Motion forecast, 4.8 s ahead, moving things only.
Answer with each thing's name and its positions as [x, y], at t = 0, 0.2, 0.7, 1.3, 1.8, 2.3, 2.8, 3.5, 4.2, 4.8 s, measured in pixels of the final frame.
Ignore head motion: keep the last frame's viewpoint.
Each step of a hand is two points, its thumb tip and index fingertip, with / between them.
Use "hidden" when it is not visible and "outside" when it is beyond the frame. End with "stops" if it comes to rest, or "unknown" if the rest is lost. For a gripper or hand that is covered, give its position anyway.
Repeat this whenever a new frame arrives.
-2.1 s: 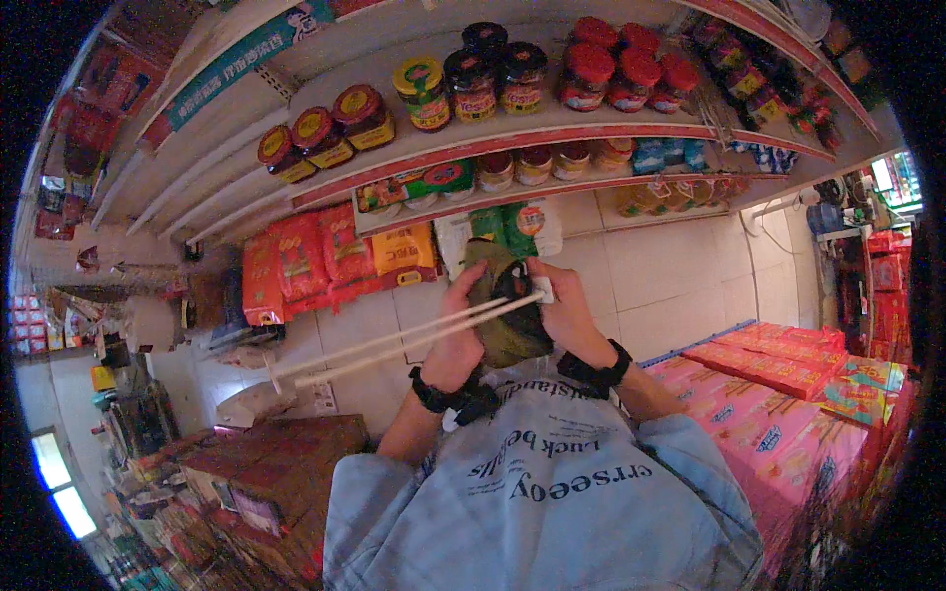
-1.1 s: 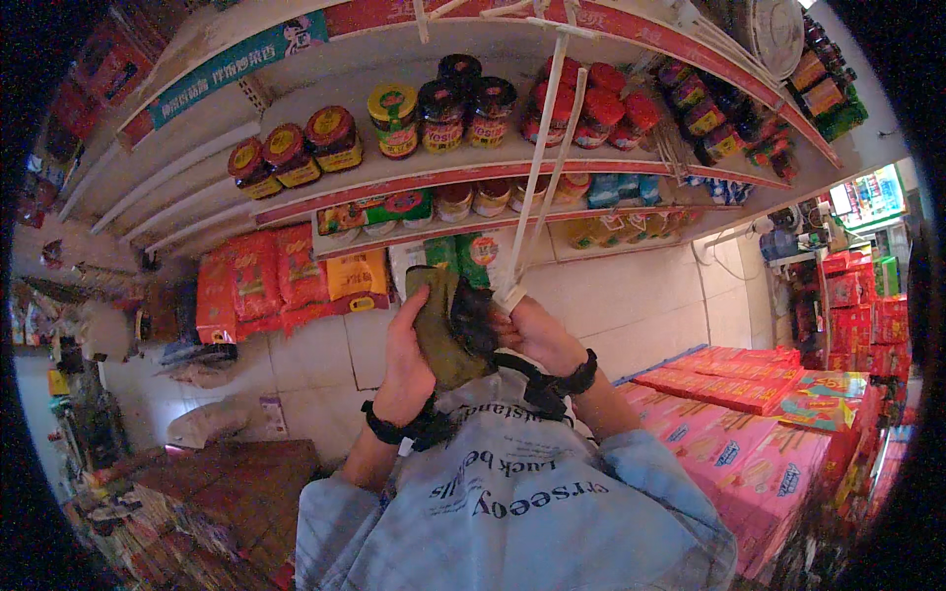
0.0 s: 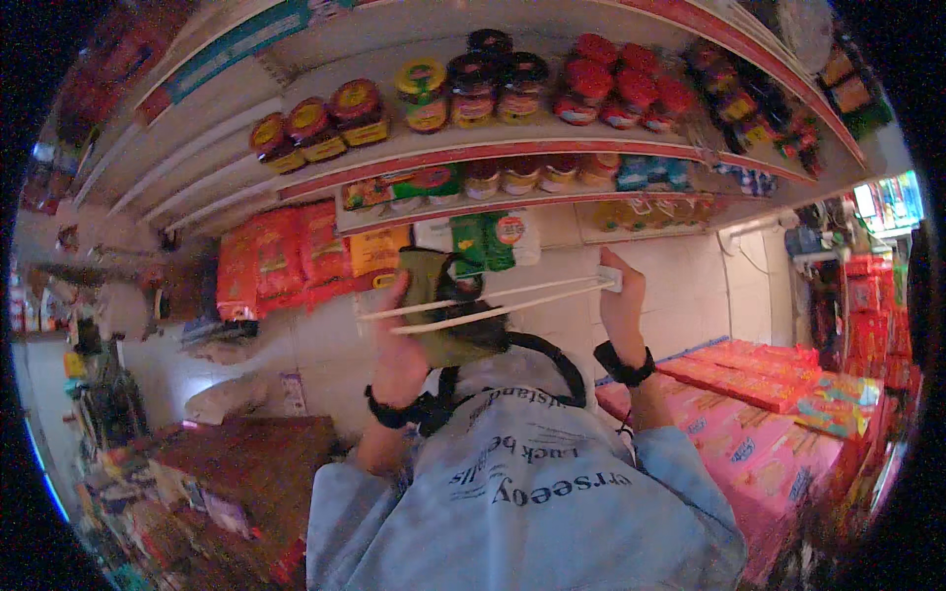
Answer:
white double-prong shelf display hook: [495, 303] [480, 309] [478, 313] [479, 317] [485, 318] [528, 320] [552, 322] [546, 315] [496, 356] [506, 322]
olive green and black cleaning cloth: [448, 310] [444, 317] [443, 325] [443, 324] [439, 326] [431, 336] [445, 351] [447, 339] [485, 335] [449, 334]
left hand: [384, 297]/[408, 273] [381, 291]/[413, 272] [391, 289]/[415, 273] [389, 288]/[418, 275] [407, 323]/[401, 284] [388, 318]/[409, 298] [441, 340]/[453, 320] [433, 321]/[453, 310] [453, 281]/[476, 306] [408, 291]/[433, 304]
right hand: [602, 257]/[596, 256] [595, 256]/[595, 275] [588, 269]/[583, 269] [598, 274]/[590, 281] [604, 265]/[593, 288] [627, 264]/[621, 285] [643, 244]/[633, 264] [628, 247]/[619, 262] [592, 256]/[584, 273] [594, 231]/[587, 259]

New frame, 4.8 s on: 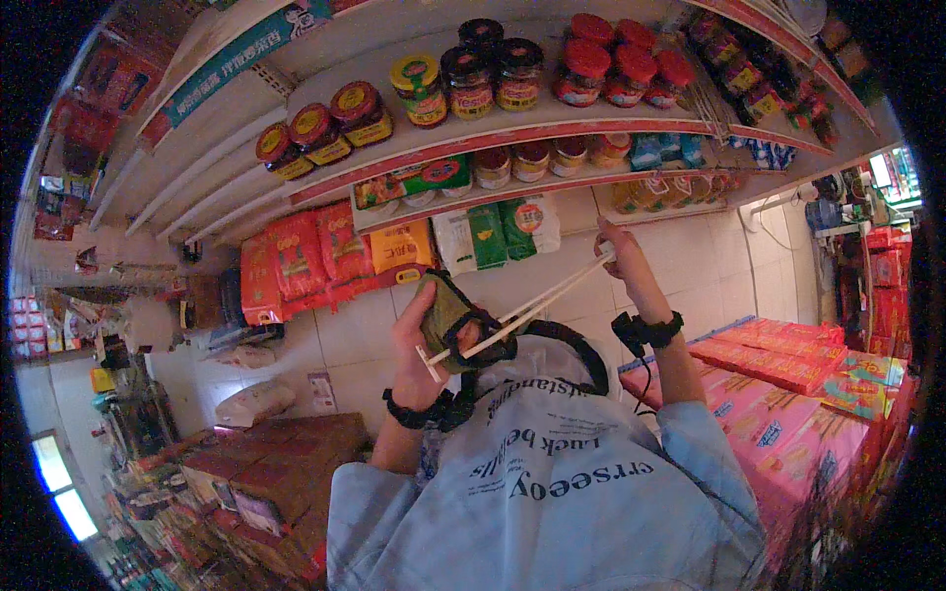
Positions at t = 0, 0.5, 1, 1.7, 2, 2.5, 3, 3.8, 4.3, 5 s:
white double-prong shelf display hook: [525, 310] [462, 369] [445, 337] [541, 299] [539, 289] [550, 240] [537, 246] [557, 260] [560, 269] [567, 277]
olive green and black cleaning cloth: [463, 325] [500, 300] [504, 293] [475, 324] [457, 317] [453, 307] [464, 293] [471, 308] [475, 308] [479, 306]
left hand: [420, 284]/[446, 296] [480, 265]/[497, 271] [487, 249]/[502, 254] [431, 270]/[451, 283] [410, 267]/[435, 264] [447, 305]/[441, 278] [450, 281]/[444, 256] [457, 317]/[456, 266] [468, 305]/[463, 265] [474, 284]/[476, 262]
right hand: [609, 213]/[604, 243] [544, 248]/[545, 279] [543, 248]/[546, 275] [640, 220]/[632, 229] [646, 225]/[638, 239] [659, 235]/[649, 250] [662, 231]/[653, 240] [693, 239]/[685, 230] [701, 247]/[695, 239] [695, 270]/[697, 253]

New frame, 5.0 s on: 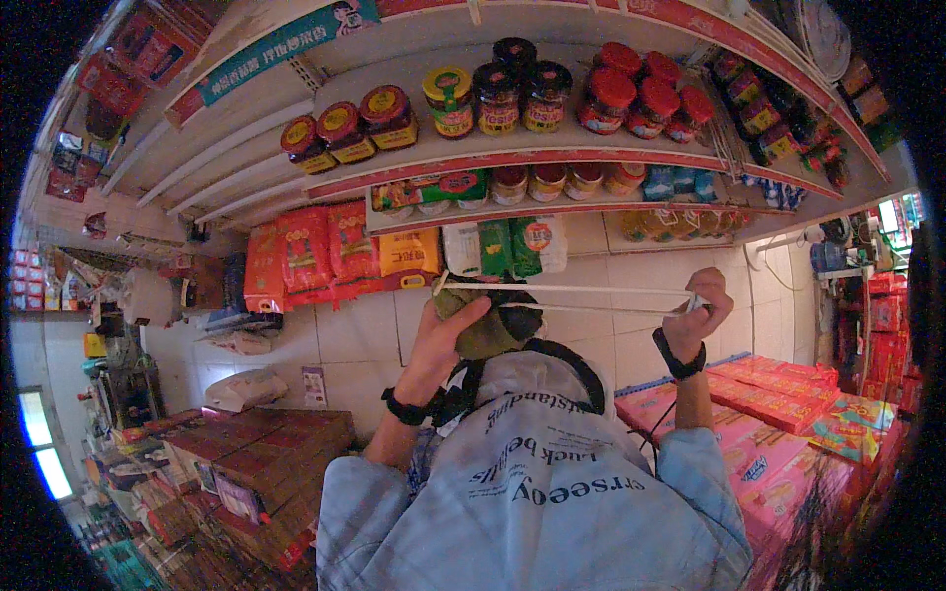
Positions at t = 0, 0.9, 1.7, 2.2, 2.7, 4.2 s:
white double-prong shelf display hook: [573, 298] [528, 297] [562, 297] [547, 306] [538, 297] [532, 320]
olive green and black cleaning cloth: [486, 318] [470, 323] [479, 327] [478, 326] [477, 329] [445, 330]
left hand: [484, 296]/[488, 275] [463, 304]/[459, 293] [473, 303]/[471, 273] [468, 300]/[465, 276] [470, 298]/[475, 276] [444, 311]/[449, 303]
right hand: [697, 303]/[701, 287] [648, 257]/[626, 279] [699, 268]/[678, 289] [694, 291]/[673, 303] [674, 268]/[657, 294] [673, 285]/[655, 301]

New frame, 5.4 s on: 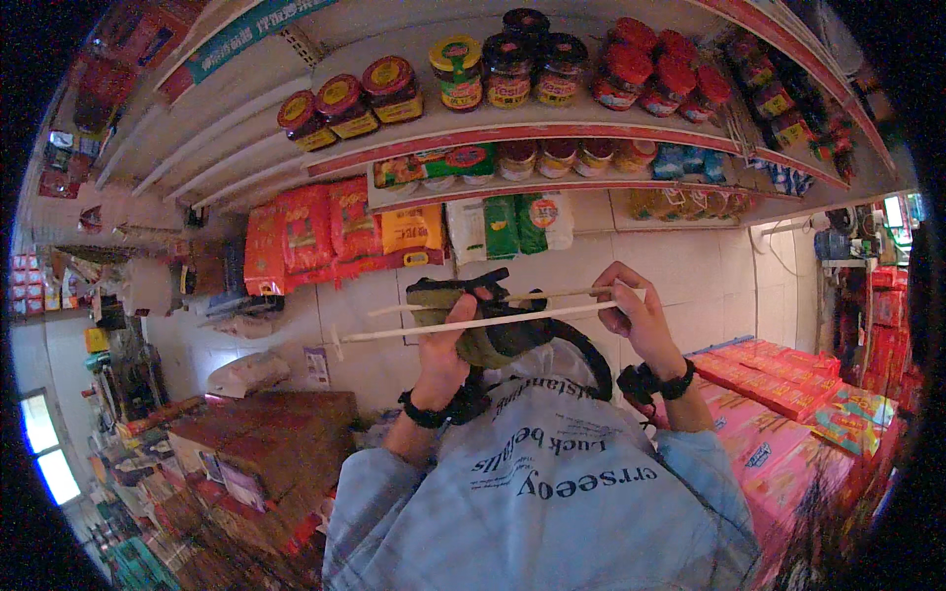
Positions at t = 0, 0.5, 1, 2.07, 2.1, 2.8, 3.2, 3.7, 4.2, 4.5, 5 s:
white double-prong shelf display hook: [485, 312] [474, 318] [496, 329] [477, 309] [477, 310] [472, 281] [478, 292] [455, 289] [437, 294] [435, 301] [460, 289]
olive green and black cleaning cloth: [476, 318] [467, 321] [462, 324] [489, 316] [490, 317] [466, 314] [463, 324] [491, 327] [514, 341] [526, 342] [538, 343]
left hand: [463, 298]/[476, 289] [446, 299]/[458, 291] [440, 300]/[452, 296] [494, 307]/[482, 291] [496, 306]/[483, 290] [444, 284]/[436, 263] [431, 291]/[434, 275] [466, 313]/[472, 295] [511, 327]/[510, 310] [538, 337]/[538, 317] [542, 324]/[544, 304]
right hand: [613, 279]/[604, 288] [607, 302]/[602, 306] [624, 305]/[614, 310] [607, 281]/[580, 283] [607, 283]/[578, 286] [603, 304]/[570, 301] [629, 294]/[604, 298] [609, 278]/[599, 287] [587, 282]/[585, 288] [581, 280]/[584, 287] [599, 314]/[603, 306]

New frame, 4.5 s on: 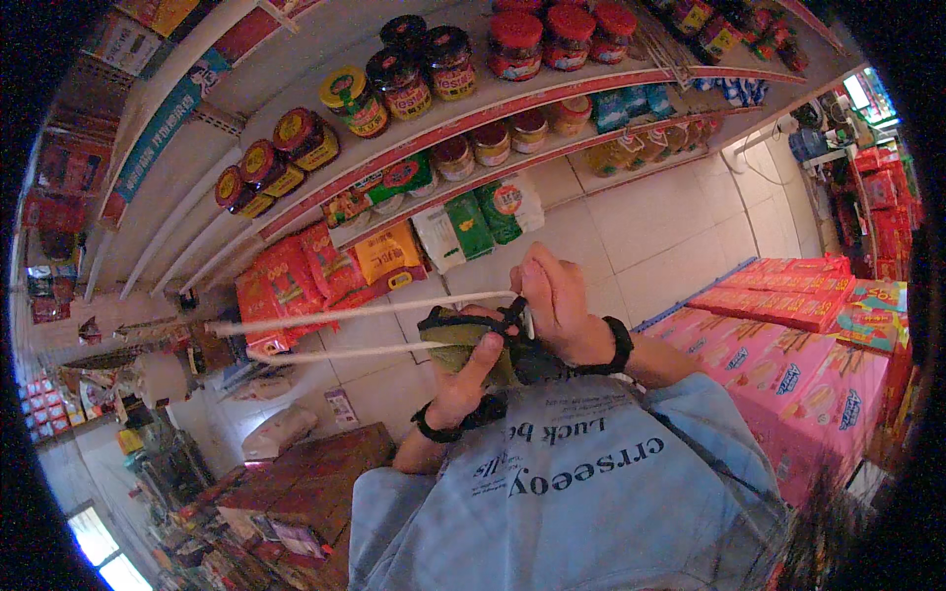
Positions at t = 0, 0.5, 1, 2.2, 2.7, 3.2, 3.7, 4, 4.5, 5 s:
white double-prong shelf display hook: [381, 328] [391, 313] [382, 314] [430, 341] [425, 328] [372, 301] [430, 322] [463, 304] [480, 297] [454, 315]
olive green and black cleaning cloth: [480, 343] [494, 340] [490, 330] [420, 331] [405, 338] [469, 333] [415, 324] [379, 332] [385, 334] [388, 320]
left hand: [488, 335]/[488, 314] [493, 321]/[491, 300] [488, 310]/[486, 291] [388, 327]/[389, 299] [365, 330]/[371, 307] [477, 324]/[476, 303] [396, 302]/[399, 290] [348, 319]/[359, 302] [366, 320]/[359, 298] [384, 319]/[379, 304]
right hand: [518, 266]/[525, 271] [536, 297]/[540, 287] [508, 281]/[515, 259] [584, 332]/[593, 348] [593, 318]/[598, 302] [528, 272]/[518, 285] [584, 336]/[582, 324] [628, 313]/[627, 289] [633, 266]/[625, 268] [571, 323]/[561, 290]

